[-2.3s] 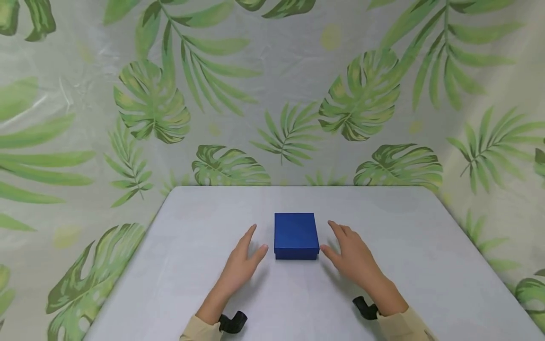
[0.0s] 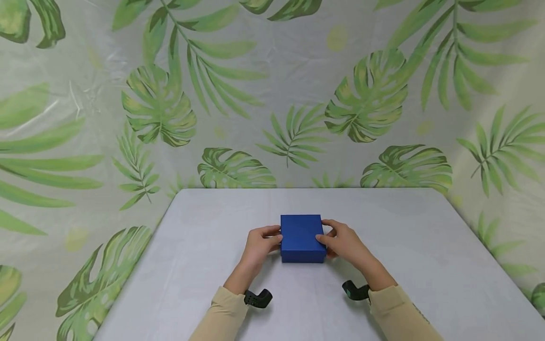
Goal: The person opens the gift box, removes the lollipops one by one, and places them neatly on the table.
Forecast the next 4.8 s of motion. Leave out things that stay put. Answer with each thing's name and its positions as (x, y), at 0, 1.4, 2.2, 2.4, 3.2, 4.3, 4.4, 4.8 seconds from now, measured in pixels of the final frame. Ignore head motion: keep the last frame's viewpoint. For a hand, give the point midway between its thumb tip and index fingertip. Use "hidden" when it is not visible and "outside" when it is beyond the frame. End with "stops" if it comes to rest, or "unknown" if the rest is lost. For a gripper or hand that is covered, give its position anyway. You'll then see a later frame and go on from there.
blue gift box lid: (303, 234) (302, 227) (298, 222) (297, 220) (285, 219) (260, 223) (258, 224) (253, 228)
left hand: (285, 230) (283, 222) (281, 216) (280, 216) (264, 220) (238, 225) (237, 226) (233, 228)
right hand: (322, 228) (323, 219) (322, 214) (321, 214) (311, 217) (290, 221) (289, 220) (282, 223)

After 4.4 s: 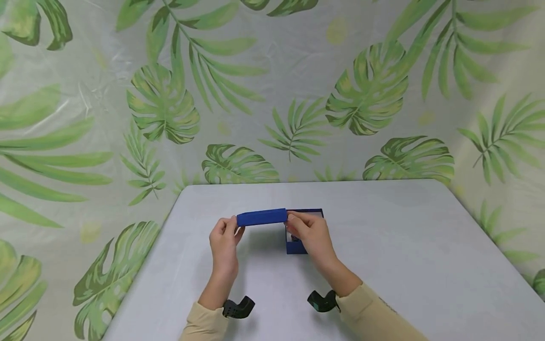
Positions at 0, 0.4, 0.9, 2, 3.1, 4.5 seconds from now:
blue gift box lid: (261, 217) (257, 221) (250, 225) (233, 235) (232, 240) (231, 239)
left hand: (241, 220) (237, 222) (229, 228) (215, 232) (217, 234) (229, 219)
right hand: (291, 213) (285, 216) (277, 222) (257, 237) (250, 244) (261, 234)

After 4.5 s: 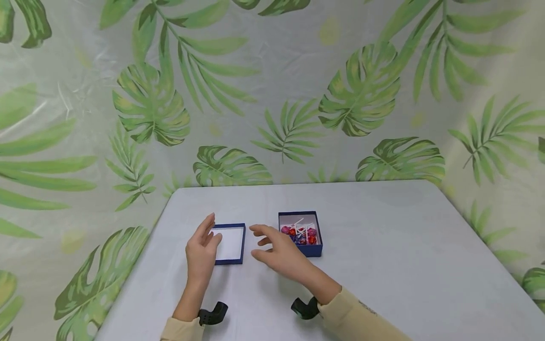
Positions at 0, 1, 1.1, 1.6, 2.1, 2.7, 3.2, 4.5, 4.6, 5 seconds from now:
purple lollipop: hidden hidden hidden hidden hidden hidden hidden (303, 237) (304, 234) (309, 227)
left hand: (221, 223) (274, 224) (275, 226) (282, 230) stops
right hand: (254, 238) (287, 220) (289, 220) (294, 223) (296, 226) (296, 228) (301, 231) (311, 227) (312, 226) (318, 219)

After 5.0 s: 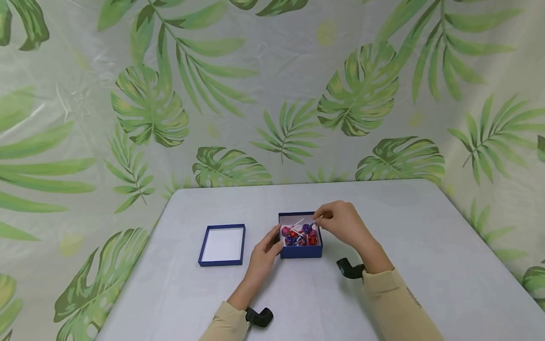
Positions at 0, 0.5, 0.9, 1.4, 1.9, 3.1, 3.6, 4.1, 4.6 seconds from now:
purple lollipop: (308, 227) (316, 219) (323, 215) (328, 219) stops
right hand: (317, 219) (327, 212) (334, 208) (340, 211) (342, 215) (344, 220) (345, 220) (345, 220) (348, 216)

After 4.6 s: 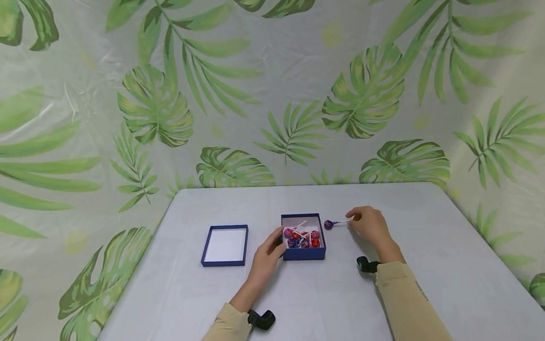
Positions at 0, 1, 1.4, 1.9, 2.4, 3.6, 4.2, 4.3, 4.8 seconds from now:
right hand: (351, 219) (344, 214) (336, 213) (323, 217) (314, 224) (310, 230) (311, 230) stops

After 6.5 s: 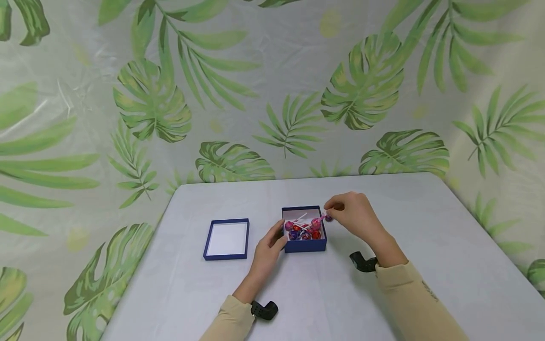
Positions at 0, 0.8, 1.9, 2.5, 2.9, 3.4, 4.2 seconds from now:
pink lollipop: (318, 222) (333, 218) (333, 227) stops
right hand: (328, 210) (347, 208) (346, 216) (351, 221) (351, 224) (350, 224) (353, 217)

